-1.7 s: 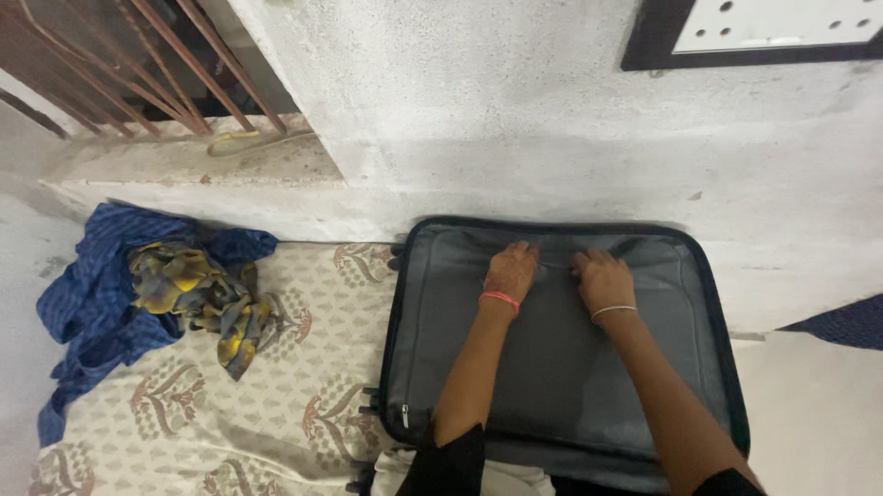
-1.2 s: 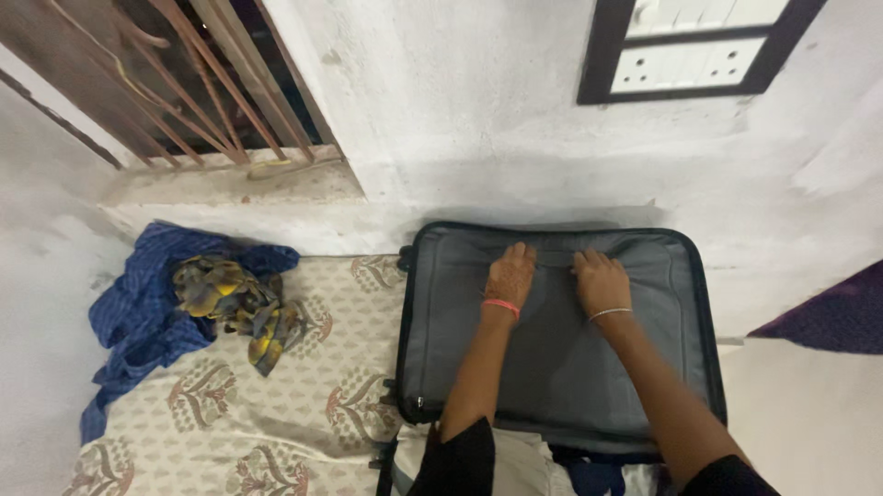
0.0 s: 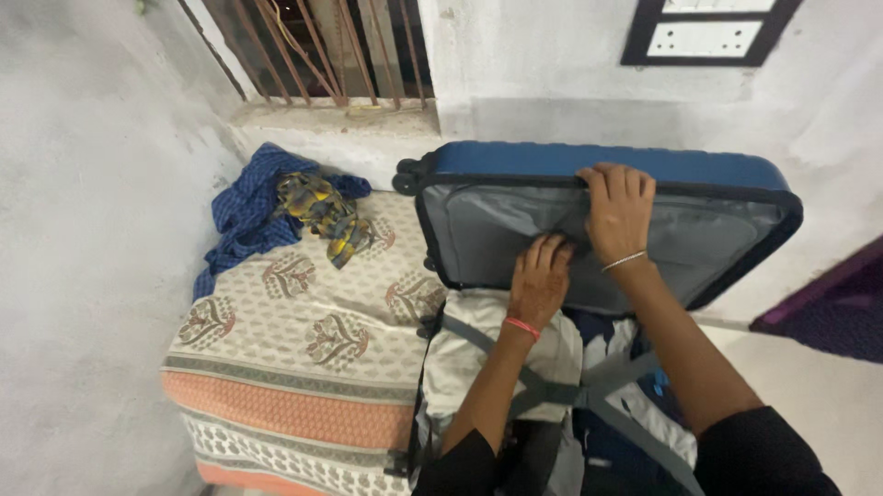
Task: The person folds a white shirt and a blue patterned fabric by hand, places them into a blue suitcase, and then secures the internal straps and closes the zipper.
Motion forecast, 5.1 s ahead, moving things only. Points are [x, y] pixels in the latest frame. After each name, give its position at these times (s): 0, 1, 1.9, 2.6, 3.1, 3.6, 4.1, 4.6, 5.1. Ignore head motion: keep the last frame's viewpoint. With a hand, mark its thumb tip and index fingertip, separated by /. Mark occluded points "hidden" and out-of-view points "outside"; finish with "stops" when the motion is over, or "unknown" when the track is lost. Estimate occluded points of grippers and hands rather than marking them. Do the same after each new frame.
blue hard-shell suitcase: [586, 317] [597, 395] [616, 393] [583, 323] [580, 331] [577, 331] [578, 363] [577, 327] [567, 340]
left hand: [564, 263]/[567, 238] [531, 427]/[535, 427] [542, 473]/[555, 471] [518, 377]/[526, 381] [521, 413]/[527, 416] [533, 440]/[541, 449] [641, 369]/[628, 372] [685, 273]/[668, 247] [703, 268]/[674, 230]
right hand: [592, 189]/[583, 170] [586, 476]/[575, 456] outside [590, 447]/[555, 411] [642, 434]/[634, 424] [637, 439]/[639, 446] [709, 451]/[687, 444] [736, 298]/[731, 291] [690, 243]/[672, 233]

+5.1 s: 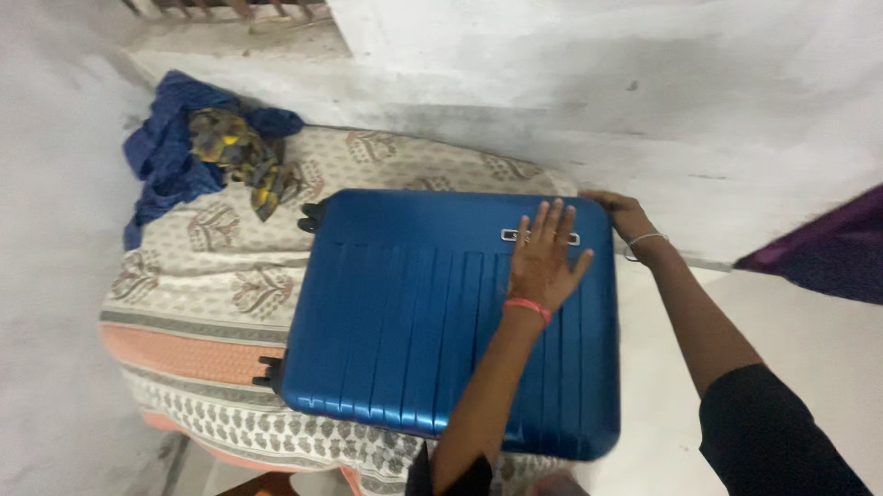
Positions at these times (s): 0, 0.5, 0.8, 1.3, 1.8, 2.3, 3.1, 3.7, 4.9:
blue hard-shell suitcase: [455, 320] [454, 328] [456, 325] [462, 323] [464, 321] [458, 317] [467, 341] [436, 350] [456, 333]
left hand: [590, 250]/[566, 205] [589, 254]/[566, 211] [591, 250]/[566, 204] [594, 246]/[570, 202] [599, 243]/[574, 200] [601, 248]/[580, 205] [551, 442]/[538, 381] [394, 448]/[388, 404] [265, 410]/[281, 402]
right hand: [600, 210]/[583, 199] [580, 211]/[566, 208] [569, 193]/[561, 198] [572, 209]/[568, 201] [594, 204]/[577, 190] [647, 268]/[640, 267] [665, 458]/[653, 451] [465, 455]/[461, 436] [298, 388]/[305, 394]

